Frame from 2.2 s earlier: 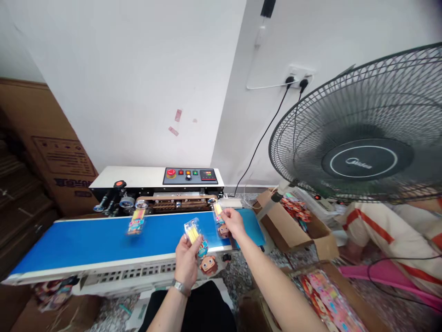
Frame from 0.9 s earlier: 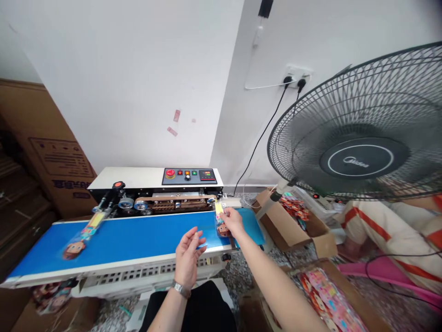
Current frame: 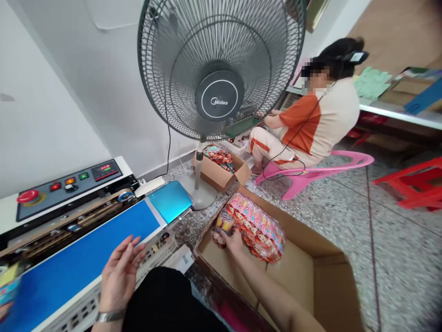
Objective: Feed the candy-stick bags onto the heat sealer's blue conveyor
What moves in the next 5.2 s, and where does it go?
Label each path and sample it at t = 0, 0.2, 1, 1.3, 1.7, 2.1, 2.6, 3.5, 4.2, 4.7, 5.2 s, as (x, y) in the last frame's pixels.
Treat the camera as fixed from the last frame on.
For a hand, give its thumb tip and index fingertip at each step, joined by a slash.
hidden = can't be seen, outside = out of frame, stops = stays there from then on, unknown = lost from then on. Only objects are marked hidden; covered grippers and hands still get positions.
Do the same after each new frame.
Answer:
handful of candy-stick bags: hidden (219, 232) (192, 241) (131, 250) (106, 257) (106, 257) (103, 256) (104, 256) (107, 254) (103, 255) (103, 255)
yellow candy-stick bag: hidden hidden hidden hidden (134, 231) (146, 205) (60, 243) (60, 243) hidden hidden hidden
pink and yellow candy-stick bag: hidden hidden hidden hidden hidden hidden hidden (146, 210) (60, 245) stops
left hand: (133, 244)/(131, 238) (134, 245)/(133, 238) (158, 256)/(155, 233) (120, 251)/(122, 241) (99, 254)/(101, 247) (96, 255)/(98, 247) (95, 256)/(95, 251) (92, 258)/(91, 253) (94, 256)/(91, 251) stops

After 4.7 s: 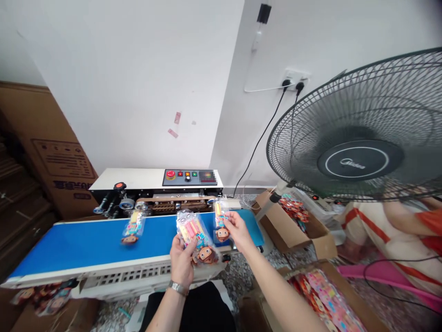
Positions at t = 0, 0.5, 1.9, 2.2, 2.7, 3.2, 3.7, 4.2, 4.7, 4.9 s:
pink and yellow candy-stick bag: (221, 222) (219, 221) (70, 233) hidden hidden hidden hidden hidden hidden hidden
pink candy-stick bag: hidden hidden (220, 218) (200, 214) (200, 214) (200, 214) hidden hidden hidden hidden
yellow candy-stick bag: hidden hidden hidden hidden (207, 233) (224, 217) (200, 214) stops
yellow candy-stick bag: hidden hidden hidden hidden hidden hidden hidden (217, 228) (217, 221) (195, 213)
right hand: (224, 219)/(224, 216) (224, 216)/(221, 212) (224, 217)/(224, 214) (209, 226)/(211, 217) (213, 228)/(213, 227) (229, 215)/(229, 214) (210, 223)/(211, 218) (219, 221)/(221, 218) (220, 213)/(222, 209) (205, 226)/(206, 223)

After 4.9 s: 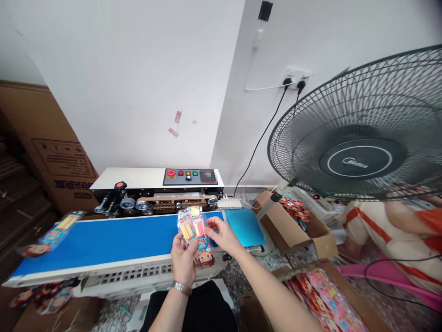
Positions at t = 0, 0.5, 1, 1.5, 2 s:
pink candy-stick bag: (202, 236) (192, 224) (183, 213) stops
yellow candy-stick bag: hidden hidden (202, 242) (224, 219) (184, 215)

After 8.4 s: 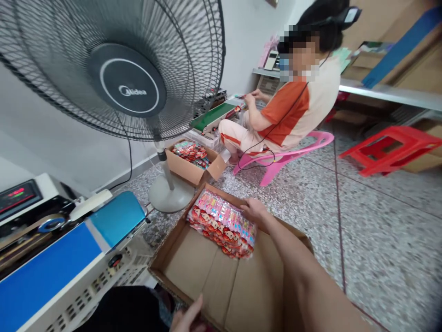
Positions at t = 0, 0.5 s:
shallow cardboard box of red candy bags: (231, 267) (248, 274)
left hand: (199, 295)/(200, 304) (204, 317)/(200, 306)

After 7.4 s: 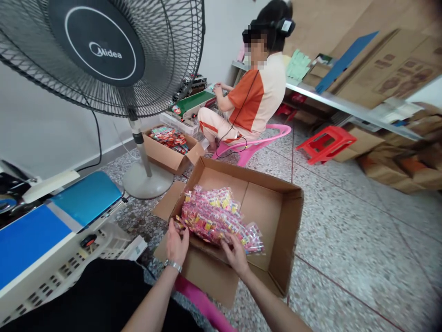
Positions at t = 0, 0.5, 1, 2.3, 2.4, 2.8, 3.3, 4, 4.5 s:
pile of pink candy-stick bags: (218, 219) (210, 223) (207, 222) (208, 228) (208, 227) (210, 228) (209, 227) (208, 227) (206, 226)
left hand: (187, 228)/(174, 219) (206, 243)/(208, 243) (207, 248)/(212, 246) (204, 252)/(210, 248) (205, 251)/(210, 247) (204, 250)/(210, 248) (205, 249)/(209, 246) (205, 249)/(208, 245) (204, 241)/(207, 237)
right hand: (223, 240)/(221, 236) (217, 215)/(212, 209) (214, 201)/(217, 198) (188, 201)/(189, 199) (188, 200)/(190, 196) (189, 205)/(188, 198) (213, 208)/(213, 206) (234, 220)/(235, 217) (241, 231)/(239, 227)

